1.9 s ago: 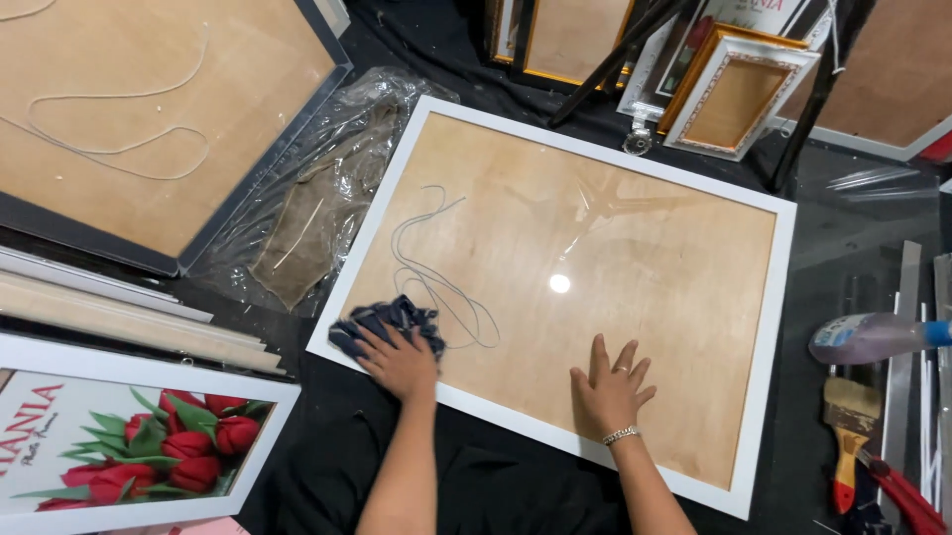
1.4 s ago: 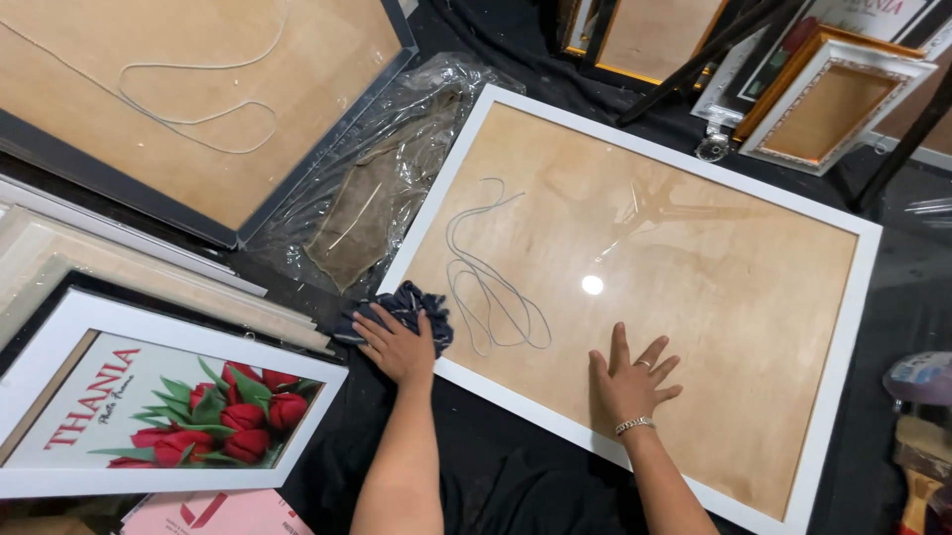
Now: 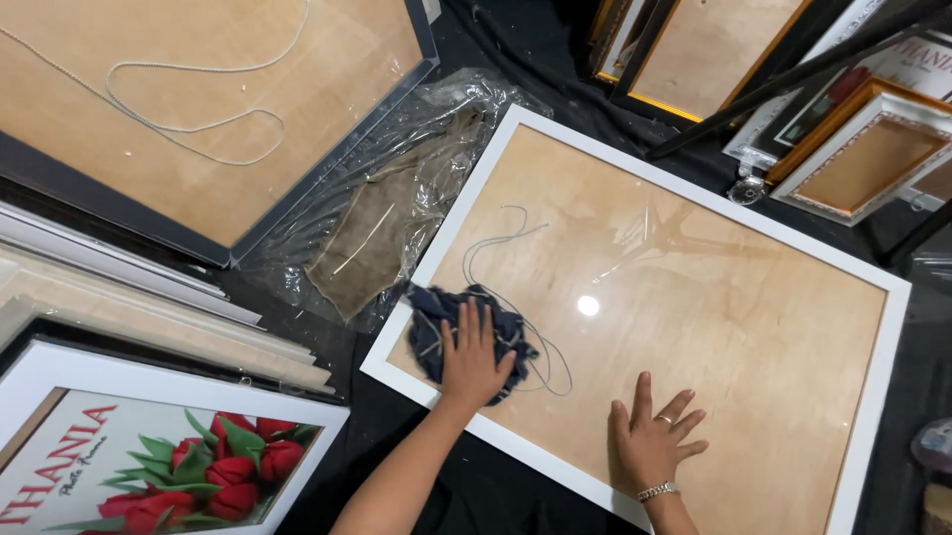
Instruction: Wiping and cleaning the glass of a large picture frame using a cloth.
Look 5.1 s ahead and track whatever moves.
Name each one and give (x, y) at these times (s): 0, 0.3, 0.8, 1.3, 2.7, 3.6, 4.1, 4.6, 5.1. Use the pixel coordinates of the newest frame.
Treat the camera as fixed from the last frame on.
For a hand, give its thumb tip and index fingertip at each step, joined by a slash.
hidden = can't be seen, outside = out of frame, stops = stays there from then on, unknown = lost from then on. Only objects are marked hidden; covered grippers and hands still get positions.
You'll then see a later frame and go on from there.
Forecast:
dark blue cloth: (469, 339) (444, 282) (411, 323) (388, 337) (556, 421) (502, 429) (516, 438) (410, 364) (478, 397)
left hand: (515, 351)/(486, 305) (473, 289)/(462, 250) (437, 329)/(422, 289) (412, 345)/(402, 306) (570, 470)/(572, 456) (481, 351)/(487, 337) (485, 343)/(488, 331) (459, 341)/(459, 333) (574, 402)/(575, 392)
right hand: (618, 403)/(648, 374) (617, 403)/(645, 375) (619, 402)/(647, 374) (615, 402)/(645, 374) (583, 436)/(594, 399) (494, 458)/(484, 425) (521, 465)/(499, 440) (432, 402)/(429, 380) (525, 471)/(527, 445)

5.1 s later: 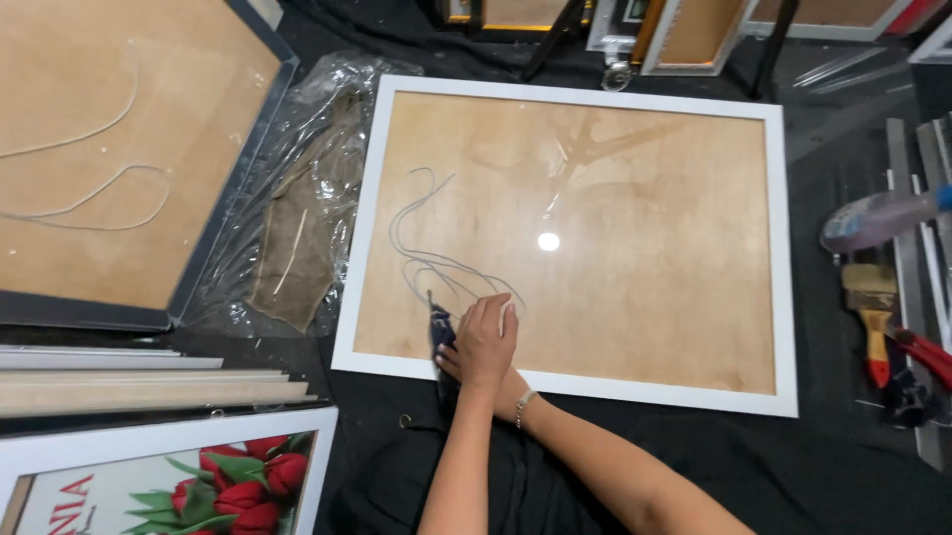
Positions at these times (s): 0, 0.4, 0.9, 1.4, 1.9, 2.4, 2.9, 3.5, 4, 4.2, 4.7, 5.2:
dark blue cloth: (445, 342) (642, 360) (745, 373) (738, 371) (748, 344) (761, 337) (786, 338) (774, 330) (766, 243) (781, 297) (769, 191) (773, 188)
left hand: (512, 305)/(510, 297) (605, 351)/(597, 318) (601, 385)/(593, 325) (622, 381)/(618, 320) (685, 379)/(678, 323) (712, 359)/(698, 308) (704, 358)/(698, 306) (701, 353)/(691, 301) stops
right hand: (507, 387)/(502, 365) (633, 390)/(647, 356) (744, 377)/(783, 384) (753, 372)/(797, 382) (762, 327)/(806, 330) (754, 329)/(789, 301) (768, 349)/(792, 306) (760, 351)/(777, 309) (758, 241)/(783, 211) (770, 322)/(787, 286) (759, 203)/(776, 175) (766, 201)/(779, 177)

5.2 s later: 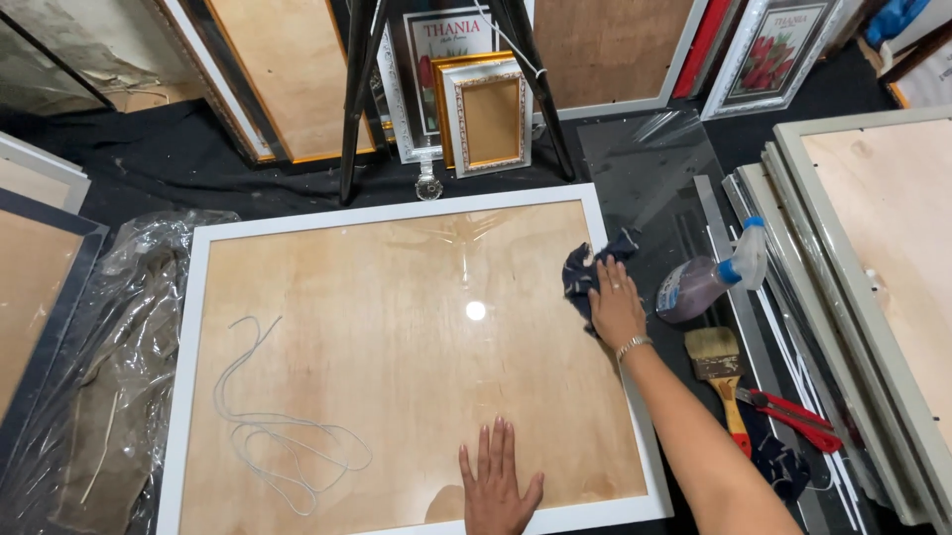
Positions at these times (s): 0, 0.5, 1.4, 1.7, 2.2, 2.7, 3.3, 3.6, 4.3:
dark blue cloth: (595, 273) (599, 283) (593, 270) (594, 286) (610, 369) (582, 247) (585, 237) (586, 294) (586, 238)
left hand: (539, 472)/(508, 425) (538, 474)/(505, 425) (540, 476)/(508, 426) (538, 470)/(507, 420) (554, 475)/(525, 424) (547, 411)/(527, 361) (576, 404)/(546, 352) stops
right hand: (591, 288)/(599, 260) (596, 292)/(604, 267) (591, 288)/(594, 260) (586, 302)/(596, 271) (608, 401)/(608, 364) (571, 267)/(584, 235) (567, 247)/(577, 218) (577, 329)/(587, 297) (583, 262)/(595, 233)

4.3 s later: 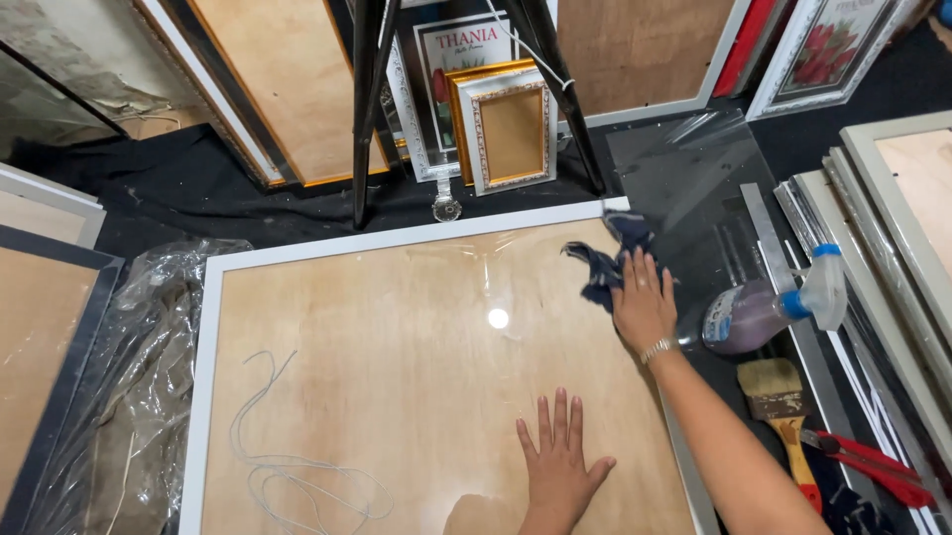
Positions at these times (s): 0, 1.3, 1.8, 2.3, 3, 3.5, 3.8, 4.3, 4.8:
dark blue cloth: (617, 260) (550, 238) (557, 233) (445, 263) (480, 302) (444, 252) (457, 254) (377, 259) (339, 268)
left hand: (613, 458)/(576, 399) (605, 462)/(577, 406) (607, 458)/(572, 403) (564, 476)/(552, 420) (432, 489)/(389, 452) (438, 488)/(403, 444) (437, 486)/(405, 442) (440, 486)/(416, 442) (435, 486)/(406, 447)
right hand: (615, 287)/(627, 254) (535, 238)/(555, 208) (547, 244)/(575, 219) (445, 286)/(443, 254) (493, 319)/(491, 292) (445, 259)/(445, 229) (463, 242)/(455, 223) (391, 261)/(376, 233) (344, 273)/(339, 241)

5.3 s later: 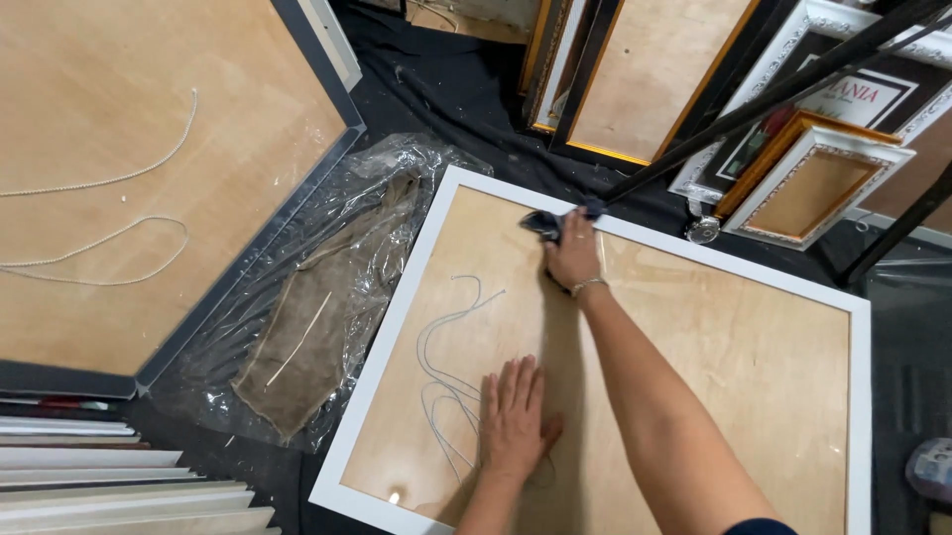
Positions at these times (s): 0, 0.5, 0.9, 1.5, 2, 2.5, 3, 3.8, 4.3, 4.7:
dark blue cloth: (561, 227) (580, 225) (590, 235) (543, 209) (423, 250) (408, 265) (385, 339) (362, 504) (625, 461) (720, 477)
left hand: (565, 415)/(545, 365) (561, 410)/(531, 360) (562, 409)/(531, 356) (553, 406)/(527, 360) (543, 414)/(524, 363) (496, 429)/(464, 384) (494, 426)/(470, 395) (417, 438)/(422, 430) (503, 480)/(485, 456) (502, 487)/(477, 459)
right hand: (550, 241)/(573, 211) (570, 228)/(598, 212) (582, 232)/(606, 214) (532, 210)/(558, 191) (413, 265)/(416, 231) (409, 279)/(405, 249) (391, 354)/(377, 321) (403, 534)/(382, 504) (567, 498)/(590, 466) (704, 529)/(724, 495)

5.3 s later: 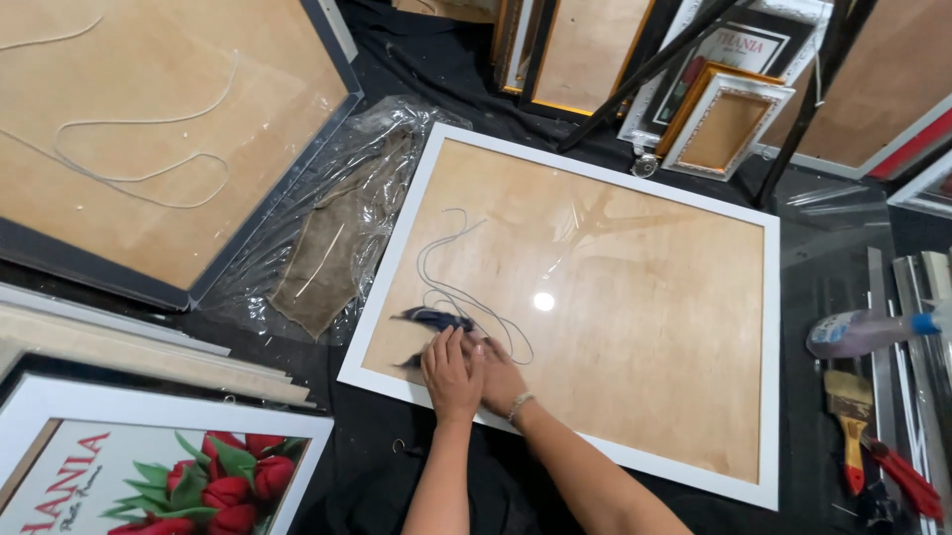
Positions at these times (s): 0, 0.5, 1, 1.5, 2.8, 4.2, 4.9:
dark blue cloth: (436, 330) (610, 336) (389, 313) (463, 340) (745, 445) (593, 394) (600, 402)
left hand: (479, 345)/(460, 328) (467, 321)/(451, 305) (418, 319)/(406, 304) (458, 333)/(449, 319) (565, 417)/(547, 394) (513, 424)/(482, 426) (533, 427)/(515, 394)
right hand: (464, 358)/(456, 341) (568, 366)/(590, 339) (439, 396)/(432, 373) (449, 409)/(446, 376) (709, 428)/(749, 442) (583, 444)/(577, 415) (582, 454)/(559, 432)

